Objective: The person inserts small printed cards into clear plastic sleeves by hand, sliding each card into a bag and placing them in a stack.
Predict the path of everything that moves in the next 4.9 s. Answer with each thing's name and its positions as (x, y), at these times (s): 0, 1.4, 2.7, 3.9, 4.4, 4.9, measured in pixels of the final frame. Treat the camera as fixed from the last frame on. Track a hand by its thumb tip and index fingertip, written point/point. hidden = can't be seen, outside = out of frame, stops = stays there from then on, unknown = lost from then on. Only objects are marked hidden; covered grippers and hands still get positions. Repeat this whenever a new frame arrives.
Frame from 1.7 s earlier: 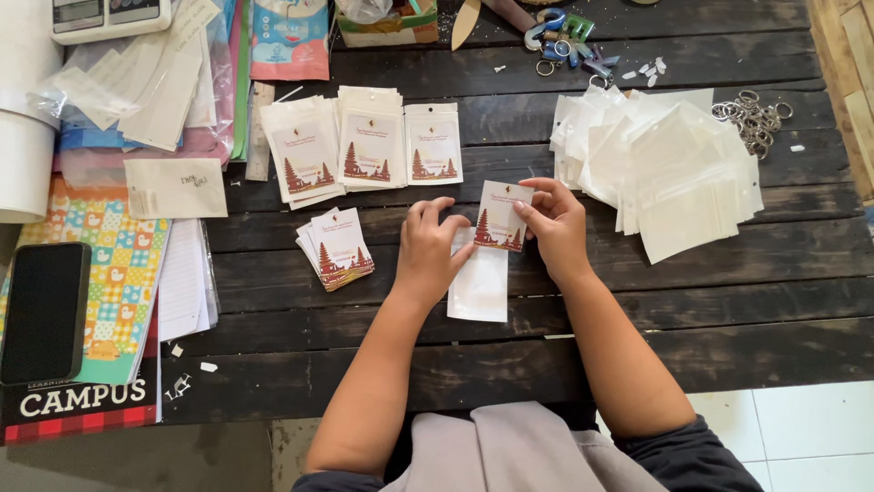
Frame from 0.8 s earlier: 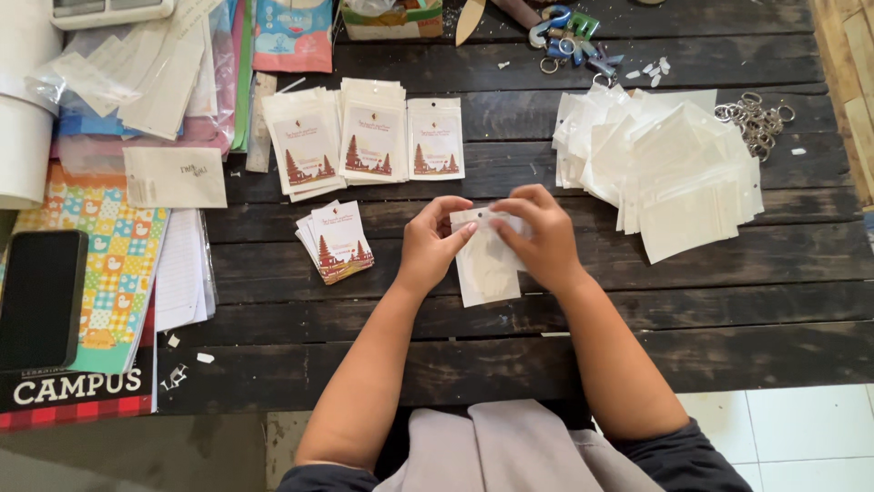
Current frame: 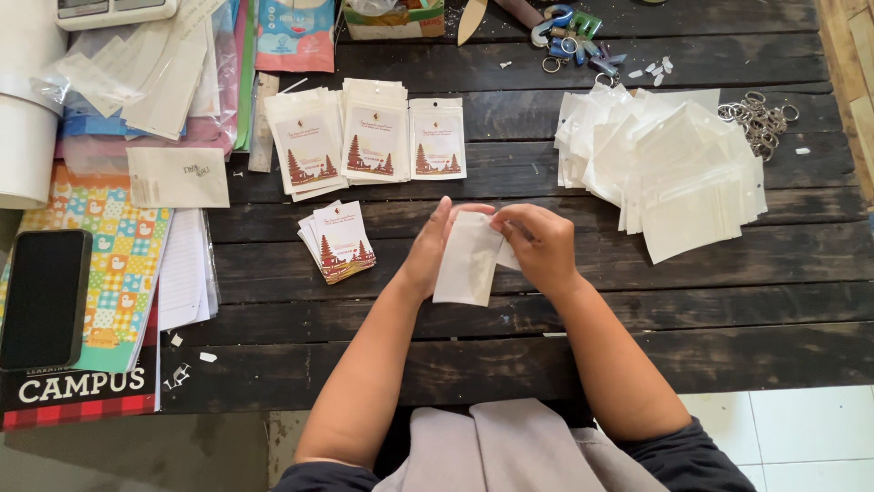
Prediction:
printed card with temple design: (508, 251) (530, 253) (507, 186) (509, 201) (500, 212) (499, 216)
left hand: (449, 199)/(496, 207) (473, 210)/(500, 213) (459, 205)/(501, 220) (459, 204)/(505, 232) stops
right hand: (495, 219)/(492, 221) (494, 245)/(494, 249) (519, 187)/(538, 162) (522, 191)/(536, 175) (510, 197)/(517, 189) (510, 199)/(515, 197)

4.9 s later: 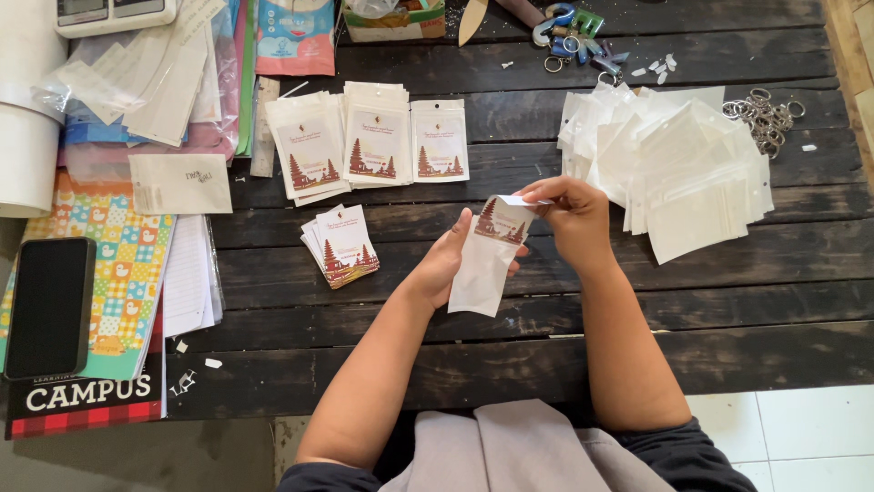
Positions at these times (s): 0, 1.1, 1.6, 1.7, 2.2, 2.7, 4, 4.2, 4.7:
printed card with temple design: (507, 217) (502, 211) (502, 212) (502, 210) (498, 210) (498, 218) (501, 218) (493, 229) (483, 251)
left hand: (467, 207)/(514, 235) (467, 206)/(511, 224) (465, 207)/(512, 227) (465, 206)/(512, 226) (460, 207)/(514, 224) (458, 207)/(516, 228) (464, 209)/(511, 215) (460, 210)/(509, 218) (449, 203)/(495, 199)
right hand: (518, 201)/(522, 199) (513, 199)/(514, 183) (515, 199)/(513, 188) (513, 198)/(513, 187) (508, 201)/(511, 186) (515, 203)/(514, 196) (509, 196)/(512, 184) (496, 209)/(503, 195) (488, 223)/(486, 219)

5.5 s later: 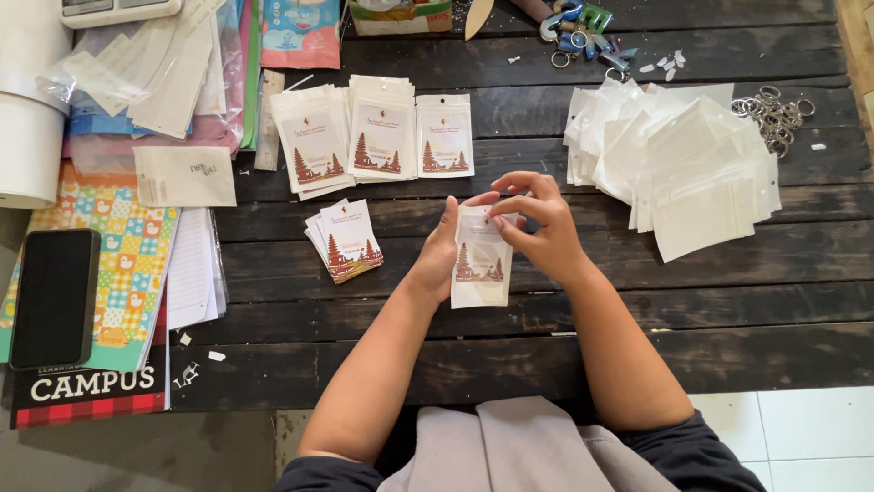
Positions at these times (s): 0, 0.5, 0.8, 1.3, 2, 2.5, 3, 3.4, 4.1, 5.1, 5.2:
printed card with temple design: (482, 251) (481, 270) (482, 268) (491, 245) (494, 252) (492, 251) (487, 253) (487, 251) (477, 238) (450, 140) (449, 143)
clear plastic sleeve with white back: (482, 257) (481, 260) (482, 259) (493, 236) (492, 243) (492, 242) (487, 243) (487, 241) (476, 229) (449, 133) (449, 135)
left hand: (451, 193)/(503, 190) (456, 196)/(500, 190) (454, 197)/(501, 194) (485, 214)/(499, 209) (479, 203)/(493, 214) (481, 204)/(493, 219) (494, 212)/(485, 212) (470, 199)/(486, 200) (459, 194)/(468, 193) (482, 220)/(467, 176) (482, 221)/(468, 180)
right hand: (496, 219)/(492, 218) (485, 229)/(487, 236) (484, 231)/(486, 231) (501, 209)/(516, 175) (499, 197)/(504, 195) (490, 203)/(503, 209) (497, 196)/(499, 214) (511, 187)/(505, 211) (503, 232)/(504, 191) (465, 145)/(466, 130) (463, 151)/(466, 134)

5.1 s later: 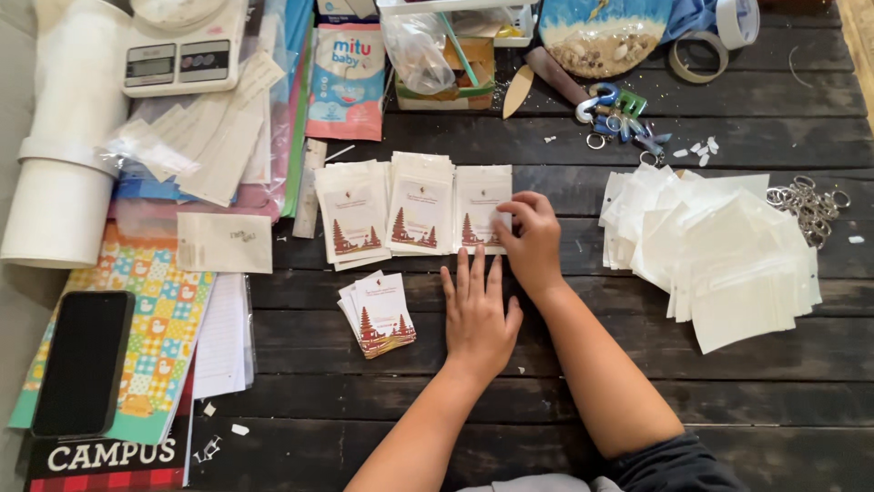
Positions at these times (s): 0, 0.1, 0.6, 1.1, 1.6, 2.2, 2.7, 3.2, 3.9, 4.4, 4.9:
clear plastic sleeve with white back: (740, 309) (740, 309) (740, 309) (740, 309) (740, 309) (740, 309) (752, 313) (742, 306) (535, 341) (520, 335) (525, 338)
left hand: (513, 301)/(500, 256) (513, 301)/(501, 259) (511, 294)/(501, 266) (556, 331)/(566, 312) (655, 318)/(656, 308) (697, 327)/(723, 296) (704, 326)/(704, 309) (719, 315)/(703, 314) (526, 373)/(499, 325) (512, 359)/(513, 336) (404, 336)/(402, 319)
right hand: (497, 221)/(499, 208) (495, 226)/(499, 211) (502, 266)/(485, 261) (498, 450)/(480, 411) (650, 384)/(614, 380) (708, 337)/(746, 325) (723, 334)/(818, 330) (741, 323)/(809, 318) (741, 320)/(780, 314) (751, 335)/(772, 324) (703, 331)/(715, 320)

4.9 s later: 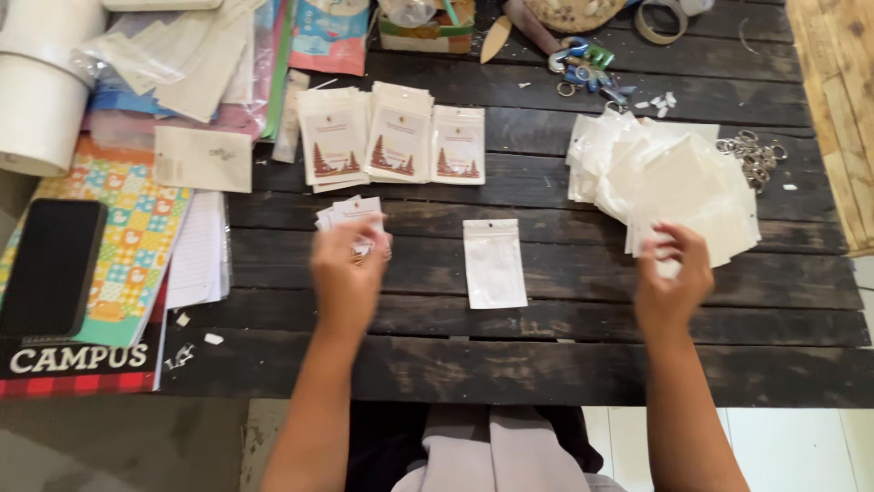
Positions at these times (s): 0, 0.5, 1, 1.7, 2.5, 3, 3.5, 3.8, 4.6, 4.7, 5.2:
printed card with temple design: (358, 219) (358, 219) (363, 224) (482, 199) (531, 205) (544, 225) (532, 230) (527, 235) (529, 249) (529, 251) (554, 270)
left hand: (381, 236)/(379, 218) (332, 231)/(326, 218) (337, 231)/(327, 216) (353, 231)/(352, 216) (476, 243)/(473, 221) (487, 228)/(485, 197) (497, 226)/(493, 192) (483, 191)/(521, 203) (478, 192)/(512, 203) (480, 193)/(513, 204) (507, 209)/(527, 217)
right hand: (654, 239)/(664, 226) (374, 216)/(388, 193) (375, 226)/(386, 201) (489, 207)/(497, 169) (538, 199)/(545, 178) (553, 206)/(545, 202) (515, 209)/(518, 206) (516, 208)/(512, 209) (509, 226)/(508, 225) (508, 231)/(509, 227) (515, 244)/(519, 243)

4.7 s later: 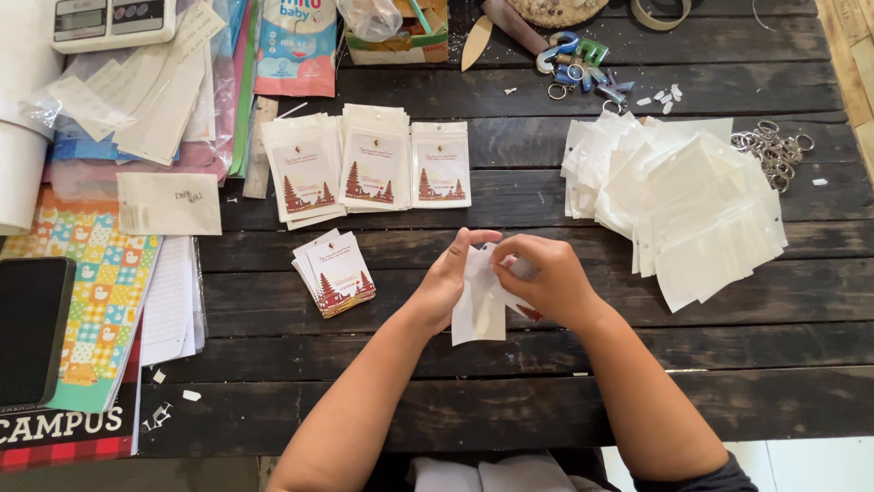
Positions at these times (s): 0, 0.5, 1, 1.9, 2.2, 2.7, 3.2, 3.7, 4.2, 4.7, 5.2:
clear plastic sleeve with white back: (479, 294) (474, 296) (482, 287) (470, 278) (481, 293) stops
printed card with temple design: (520, 291) (548, 315) (539, 272) (518, 246) (539, 197) (526, 215) (524, 223) (524, 223) (521, 229) (516, 236) (512, 240)
left hand: (463, 229)/(502, 235) (492, 247)/(517, 250) (480, 236)/(508, 229) (455, 218)/(499, 221) (475, 234)/(520, 248) (473, 236)/(516, 252) (475, 237)/(521, 258) (479, 237)/(521, 258) (477, 235)/(522, 262) stops
right hand: (497, 267)/(497, 263) (504, 284)/(509, 283) (519, 235)/(535, 214) (527, 244)/(531, 203) (563, 203)/(579, 187) (550, 210)/(560, 183) (547, 214)/(553, 186) (546, 215)/(553, 189) (544, 218)/(550, 193) (537, 222)/(541, 202) (530, 224)/(533, 205)

